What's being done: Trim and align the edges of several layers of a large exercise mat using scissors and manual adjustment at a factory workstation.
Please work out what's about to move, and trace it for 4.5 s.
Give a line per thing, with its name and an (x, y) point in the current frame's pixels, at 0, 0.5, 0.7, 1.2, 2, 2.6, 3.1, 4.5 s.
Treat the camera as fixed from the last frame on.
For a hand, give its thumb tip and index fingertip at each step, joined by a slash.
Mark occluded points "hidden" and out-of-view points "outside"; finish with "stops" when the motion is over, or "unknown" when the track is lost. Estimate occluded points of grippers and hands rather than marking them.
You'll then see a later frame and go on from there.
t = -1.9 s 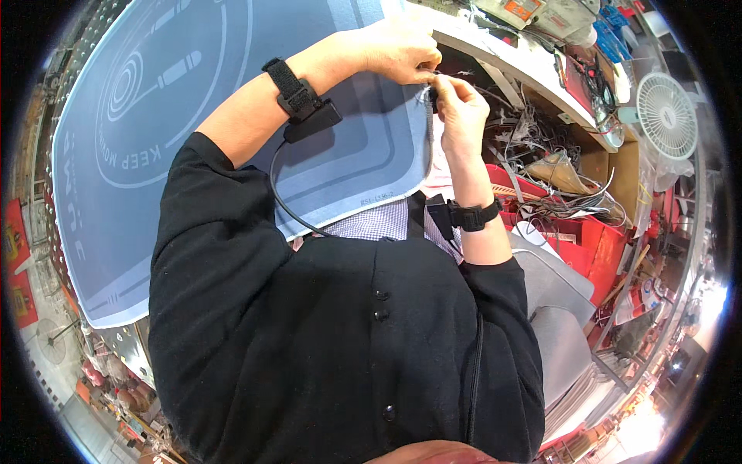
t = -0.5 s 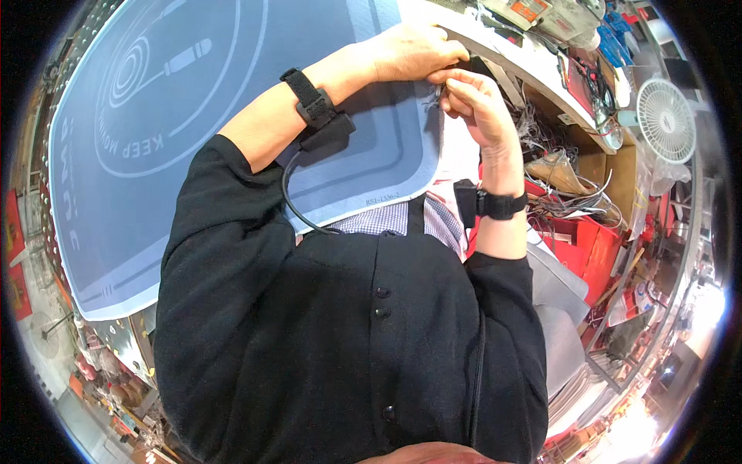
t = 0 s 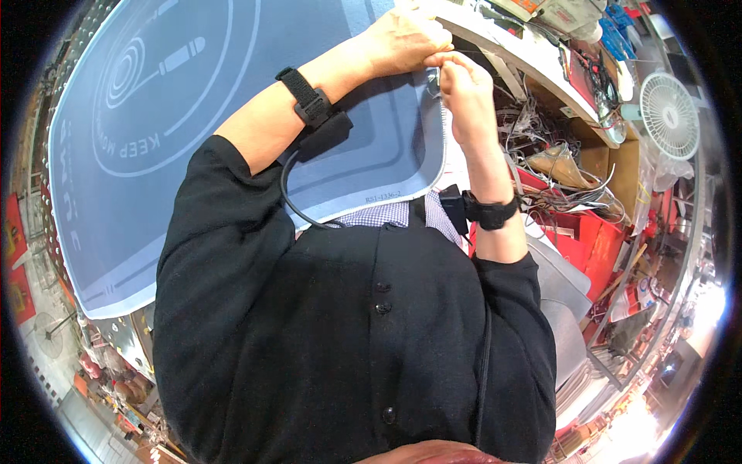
left hand: (448, 50)/(439, 43) (440, 52)/(418, 43) (443, 53)/(416, 44) (453, 55)/(426, 45) (448, 45)/(423, 38) (454, 45)/(429, 36) (452, 45)/(428, 36) (463, 23)/(441, 19)
right hand: (449, 66)/(430, 61) (437, 98)/(452, 111) (439, 113)/(455, 133) (431, 83)/(442, 82) (513, 157)/(512, 170) (431, 95)/(445, 103) (438, 100)/(453, 95) (482, 108)/(488, 119)

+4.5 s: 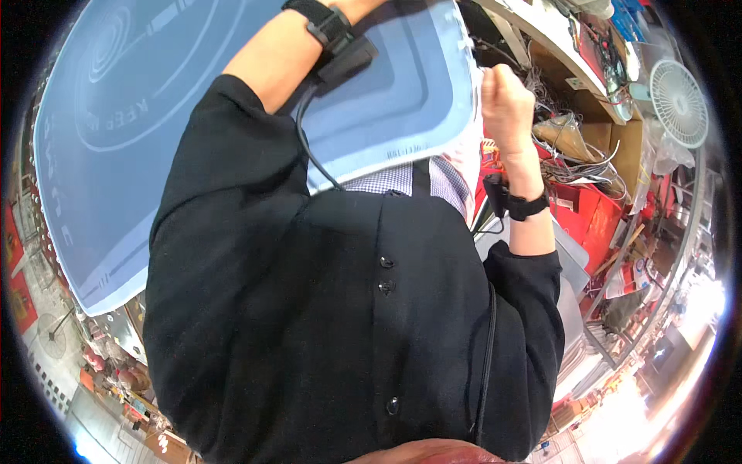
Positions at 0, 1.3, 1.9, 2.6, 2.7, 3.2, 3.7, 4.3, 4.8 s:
large blue exercise mat: (185, 67) (169, 27) (174, 20) (167, 31) (172, 25) (173, 23) (171, 22) outside outside
right hand: (489, 72)/(495, 83) (492, 11)/(499, 12) (476, 1)/outside (460, 36)/(458, 44) (451, 53)/(450, 65) (448, 75)/(446, 81) (450, 70)/(442, 76) (606, 60)/(607, 65) (609, 69)/(621, 78)

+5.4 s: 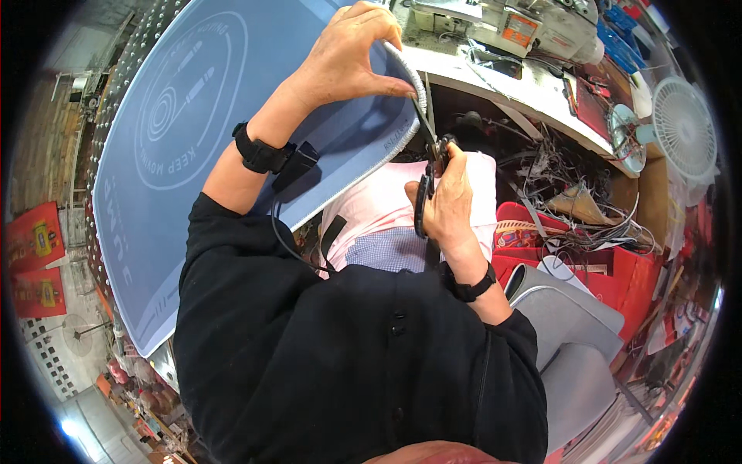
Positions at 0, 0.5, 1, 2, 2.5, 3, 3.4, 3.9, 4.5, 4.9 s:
large black scissors: (435, 153) (426, 151) (447, 146) (459, 144) (450, 148) (453, 150) (465, 154) (471, 134) (472, 119) (470, 116)
left hand: (407, 91)/(399, 50) (410, 87)/(399, 48) (413, 89)/(410, 52) (421, 89)/(421, 50) (429, 93)/(426, 53) (432, 94)/(429, 54) (437, 94)/(446, 53) (434, 86)/(461, 19) (434, 86)/(456, 10) (435, 85)/(454, 7)
right hand: (402, 183)/(444, 147) (393, 173)/(435, 153) (422, 174)/(465, 150) (443, 167)/(476, 157) (440, 168)/(466, 159) (447, 170)/(474, 168) (461, 171)/(491, 171) (471, 157)/(503, 153) (470, 145)/(505, 141) (471, 141)/(506, 140)

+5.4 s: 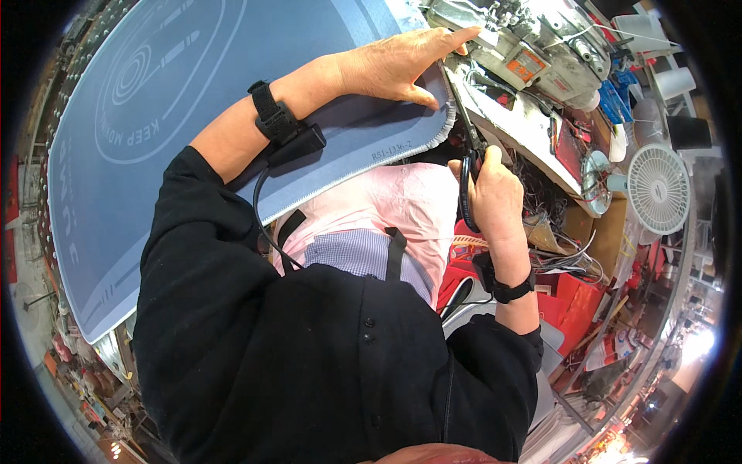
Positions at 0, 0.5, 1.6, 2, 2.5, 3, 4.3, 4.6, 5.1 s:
large blue exercise mat: (195, 84) (194, 77) (191, 82) (190, 78) (184, 79) (187, 74) (177, 87) (174, 90) (180, 87)
large black scissors: (472, 148) (565, 157) (576, 155) stops
left hand: (433, 99)/(481, 32) (432, 52)/(456, 24) outside outside outside outside outside outside outside
right hand: (449, 161)/(487, 165) (551, 156)/(564, 170) (454, 30)/(465, 37) (488, 61)/(490, 65) (462, 72)/(471, 80) (450, 84)/(458, 88) (438, 120)/(453, 133) (471, 124)/(476, 138) (477, 138)/(485, 146)

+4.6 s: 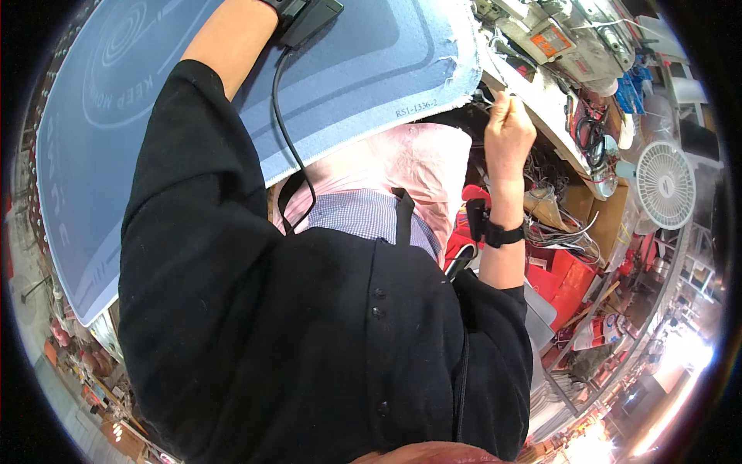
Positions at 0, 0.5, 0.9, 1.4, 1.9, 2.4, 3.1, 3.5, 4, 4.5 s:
large blue exercise mat: (172, 46) (178, 42) (176, 43) (142, 84) (193, 123) (162, 84) (137, 115) (124, 119) (157, 85) (189, 83)
left hand: outside outside outside outside (303, 230)/(308, 210) (132, 259)/(141, 246) (108, 319)/(102, 309) (107, 319)/(102, 311) (154, 270)/(143, 262) (77, 289)/(80, 268)
right hand: (494, 93)/(496, 107) (498, 108)/(504, 117) (504, 113)/(504, 129) (461, 93)/(459, 102) (501, 91)/(502, 109) (481, 34)/(477, 35) (545, 71)/(547, 58) (567, 76)/(546, 49) (553, 75)/(531, 57) (447, 207)/(437, 205)

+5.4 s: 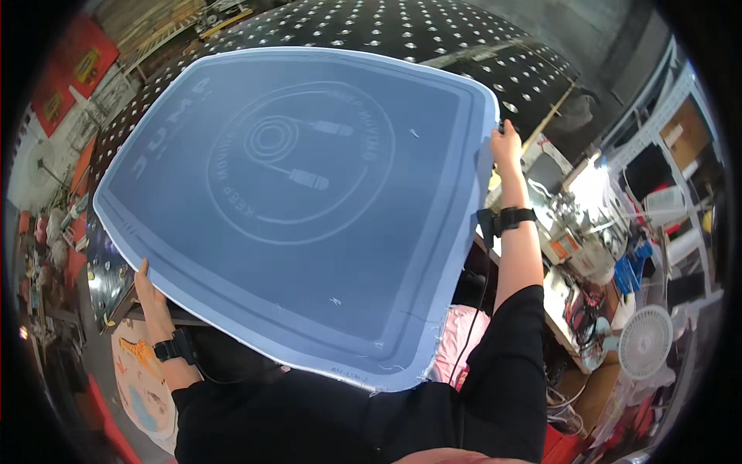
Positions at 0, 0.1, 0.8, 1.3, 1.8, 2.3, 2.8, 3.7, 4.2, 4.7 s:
large blue exercise mat: (301, 186) (302, 184) (295, 183) (310, 196) (334, 196) (352, 187) (354, 179) stops
left hand: (145, 256)/(152, 251) (146, 258)/(152, 253) (149, 261)/(151, 253) (145, 262)/(149, 252) (147, 241)/(156, 238) (151, 218)/(160, 217) (156, 200)/(167, 201) (152, 208)/(157, 207) stops
right hand: (496, 135)/(508, 123) (498, 127)/(512, 113) (513, 127)/(510, 138) (517, 168)/(506, 177) (521, 219)/(511, 218) (538, 225)/(530, 220) (538, 225)/(530, 220) (532, 233)/(526, 227) stops

